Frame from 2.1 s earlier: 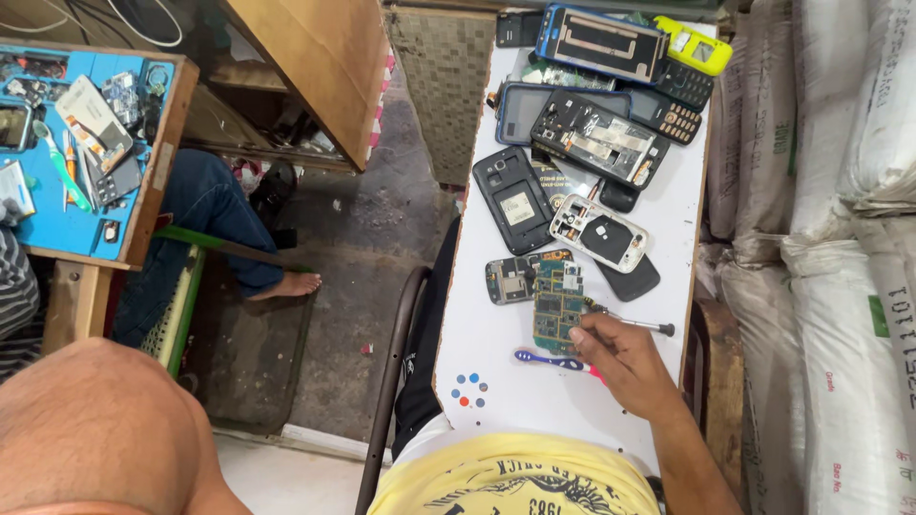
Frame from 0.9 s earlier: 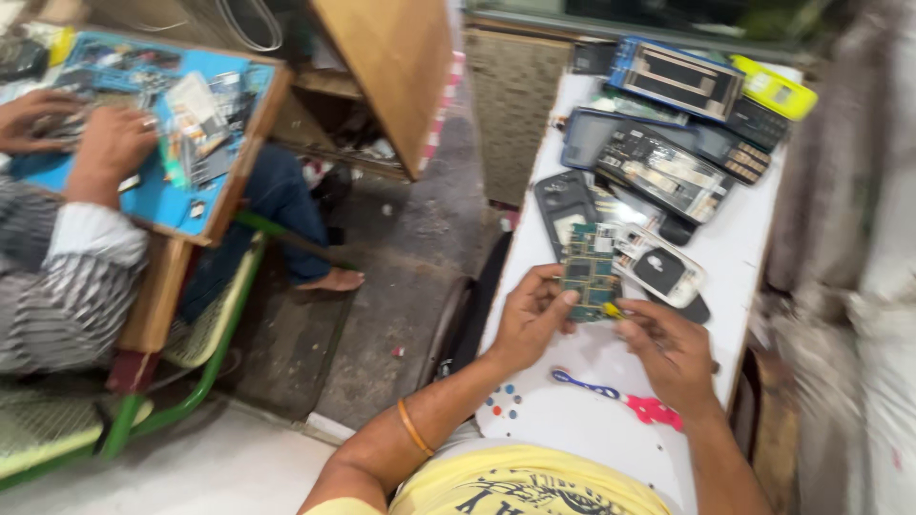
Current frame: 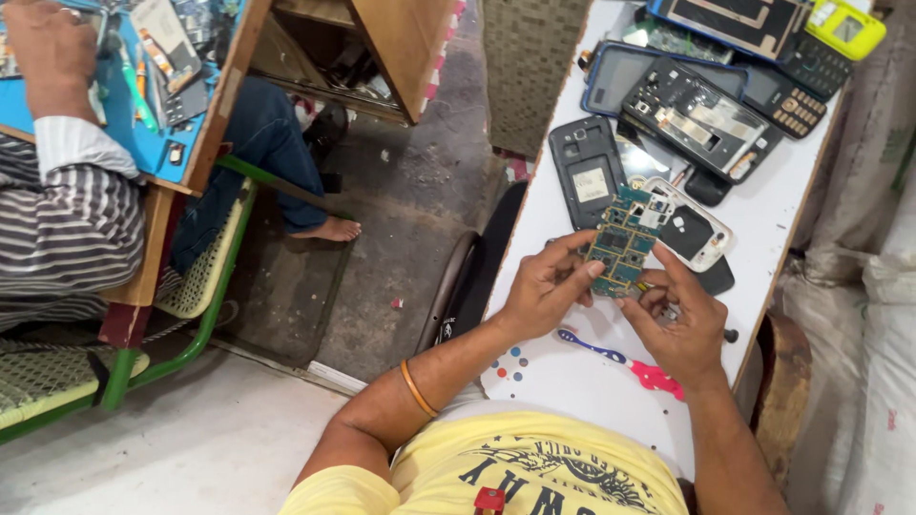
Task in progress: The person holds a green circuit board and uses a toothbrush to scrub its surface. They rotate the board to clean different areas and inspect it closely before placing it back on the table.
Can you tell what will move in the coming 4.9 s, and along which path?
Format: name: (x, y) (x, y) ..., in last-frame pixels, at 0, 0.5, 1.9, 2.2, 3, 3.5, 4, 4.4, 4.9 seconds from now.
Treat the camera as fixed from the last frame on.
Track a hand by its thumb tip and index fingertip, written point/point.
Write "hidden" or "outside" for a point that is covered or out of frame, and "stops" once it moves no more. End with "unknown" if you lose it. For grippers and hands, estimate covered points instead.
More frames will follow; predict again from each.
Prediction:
right hand: (624, 299)/(658, 243) (611, 305)/(656, 246) (626, 293)/(643, 273) (627, 293)/(644, 275) (619, 300)/(637, 284) (619, 300)/(641, 281) (625, 294)/(654, 270) (629, 293)/(658, 264) (622, 297)/(650, 267)

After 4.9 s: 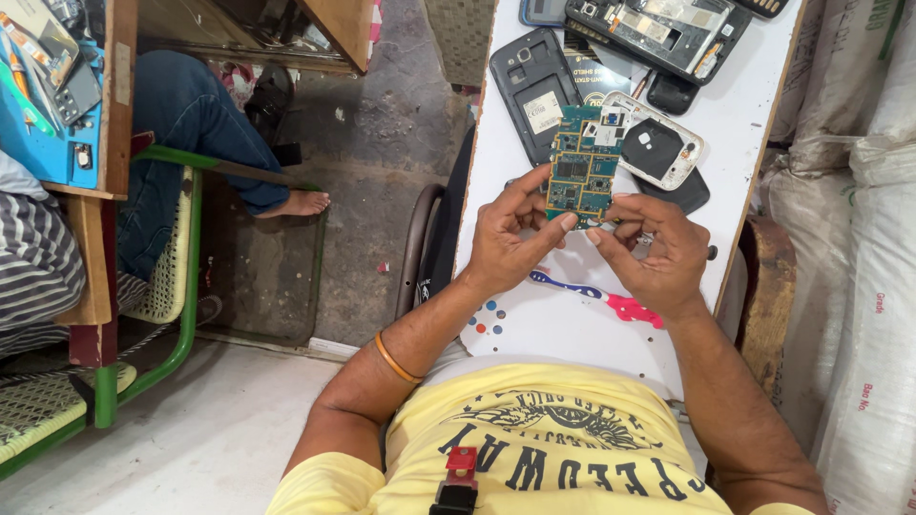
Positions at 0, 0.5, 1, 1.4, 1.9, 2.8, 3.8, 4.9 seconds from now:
green circuit board: (584, 166) (585, 168) (594, 176) (609, 200) stops
left hand: (567, 221)/(555, 164) (560, 215)/(557, 170) (577, 234)/(571, 189) (589, 260)/(588, 216) (564, 226)/(571, 196) stops
right hand: (595, 234)/(621, 196) (595, 232)/(621, 195) (596, 229)/(620, 166) (582, 240)/(625, 171) (577, 229)/(629, 160) (573, 237)/(625, 158) (570, 239)/(630, 156) (574, 238)/(632, 156)

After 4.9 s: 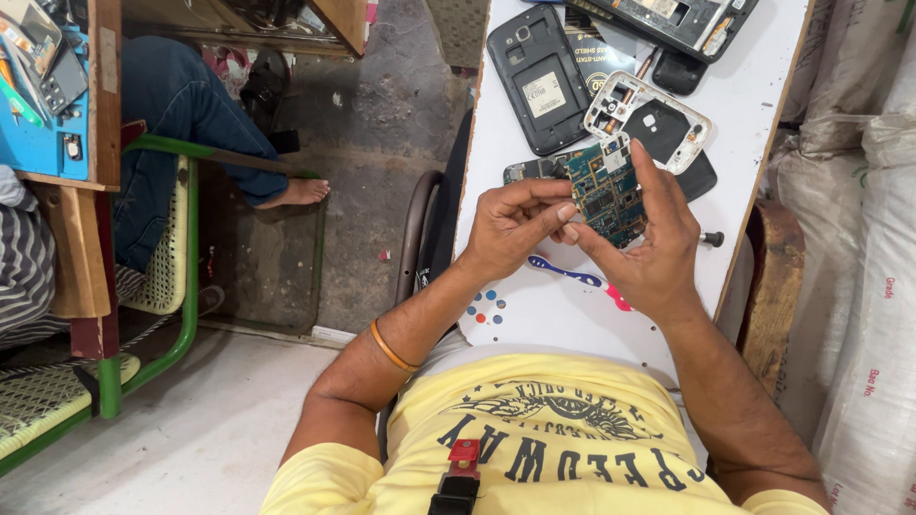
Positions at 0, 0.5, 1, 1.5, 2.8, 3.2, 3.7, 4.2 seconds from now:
green circuit board: (608, 192) (609, 192) (609, 194) (608, 195) (609, 193) (602, 186) (598, 193) (639, 169)
left hand: (564, 210)/(572, 188) (562, 205)/(572, 191) (558, 207)/(570, 196) (558, 208)/(571, 199) (564, 214)/(571, 194) (555, 198)/(565, 174) (554, 193)/(563, 173) (450, 235)/(456, 224)
right hand: (573, 228)/(633, 143) (574, 227)/(634, 144) (572, 226)/(633, 145) (575, 228)/(635, 147) (576, 228)/(637, 146) (601, 217)/(643, 146) (619, 213)/(636, 151) (649, 207)/(690, 135)

